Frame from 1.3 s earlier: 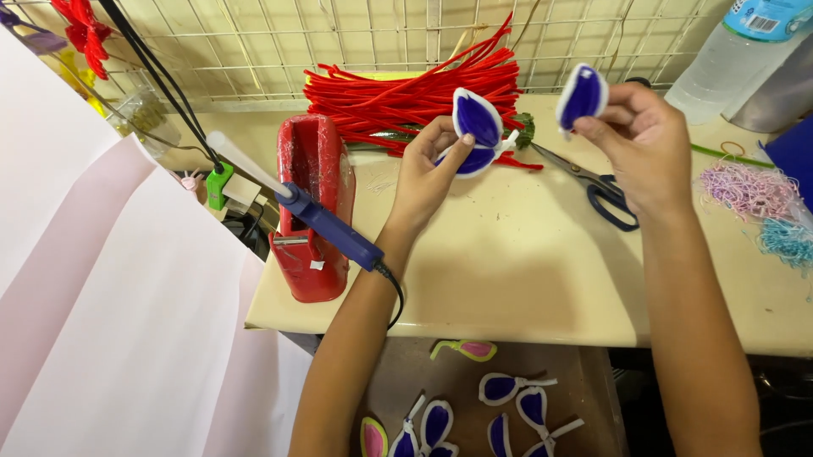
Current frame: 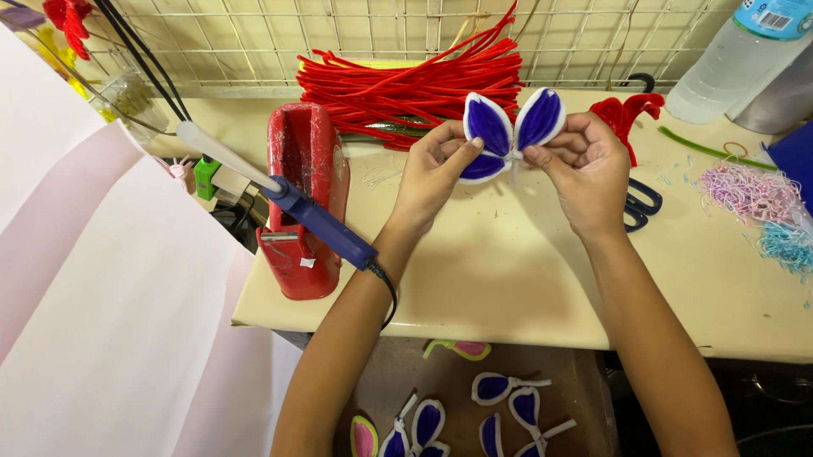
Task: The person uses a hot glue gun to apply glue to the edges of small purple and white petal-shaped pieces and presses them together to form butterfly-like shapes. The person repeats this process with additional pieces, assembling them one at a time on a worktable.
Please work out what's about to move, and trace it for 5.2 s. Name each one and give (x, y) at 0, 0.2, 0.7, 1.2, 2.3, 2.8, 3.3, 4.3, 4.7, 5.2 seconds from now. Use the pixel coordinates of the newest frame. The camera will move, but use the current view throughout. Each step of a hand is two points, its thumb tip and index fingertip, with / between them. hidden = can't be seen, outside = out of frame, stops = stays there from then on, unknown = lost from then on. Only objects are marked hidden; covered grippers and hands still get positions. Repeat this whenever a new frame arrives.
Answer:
purple and white two-petal wing piece: (488, 140) (488, 139) (494, 138) (532, 165) (512, 155) (506, 142) (515, 154) (493, 141) stops
purple and white single petal piece: (539, 119) (538, 119) (548, 118) (596, 160) (580, 139) (568, 138) (570, 162) (545, 125) stops
left hand: (479, 143)/(483, 136) (481, 143)/(485, 136) (494, 145)/(496, 129) (511, 179)/(519, 176) (510, 171)/(517, 152) (505, 151)/(512, 138) (503, 158)/(515, 160) (494, 150)/(497, 135) (492, 151)/(494, 135) (491, 143)/(490, 132)
right hand: (525, 146)/(547, 127) (525, 145)/(548, 129) (531, 143)/(553, 130) (564, 151)/(600, 160) (541, 147)/(568, 145) (544, 153)/(556, 139) (548, 167)/(562, 162) (534, 146)/(542, 131) (526, 146)/(532, 135) (527, 144)/(534, 133)

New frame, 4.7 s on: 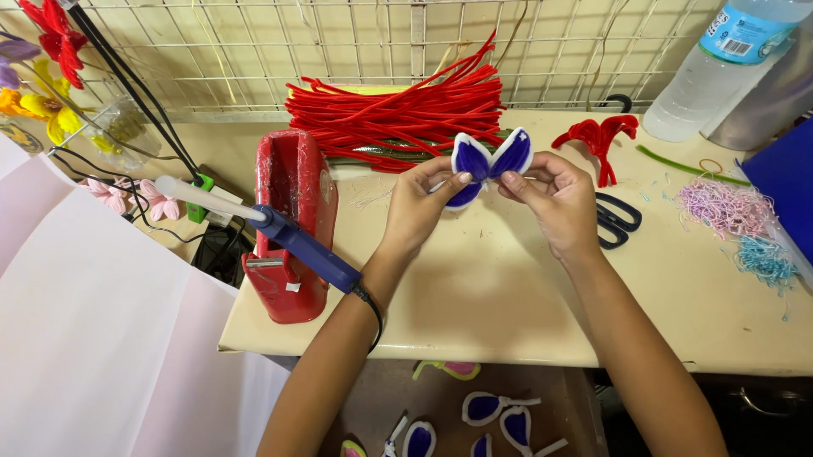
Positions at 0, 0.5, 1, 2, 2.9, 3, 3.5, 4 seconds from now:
purple and white two-petal wing piece: (467, 169) (467, 165) (492, 176) (494, 183) stops
purple and white single petal piece: (512, 154) (514, 152) (543, 179) (545, 185) stops
left hand: (471, 177)/(473, 161) (470, 170)/(468, 159) (487, 188)/(494, 183) (485, 190)/(494, 190) stops
right hand: (503, 172)/(509, 162) (504, 170)/(510, 160) (513, 184)/(527, 175) (523, 194)/(532, 186) stops

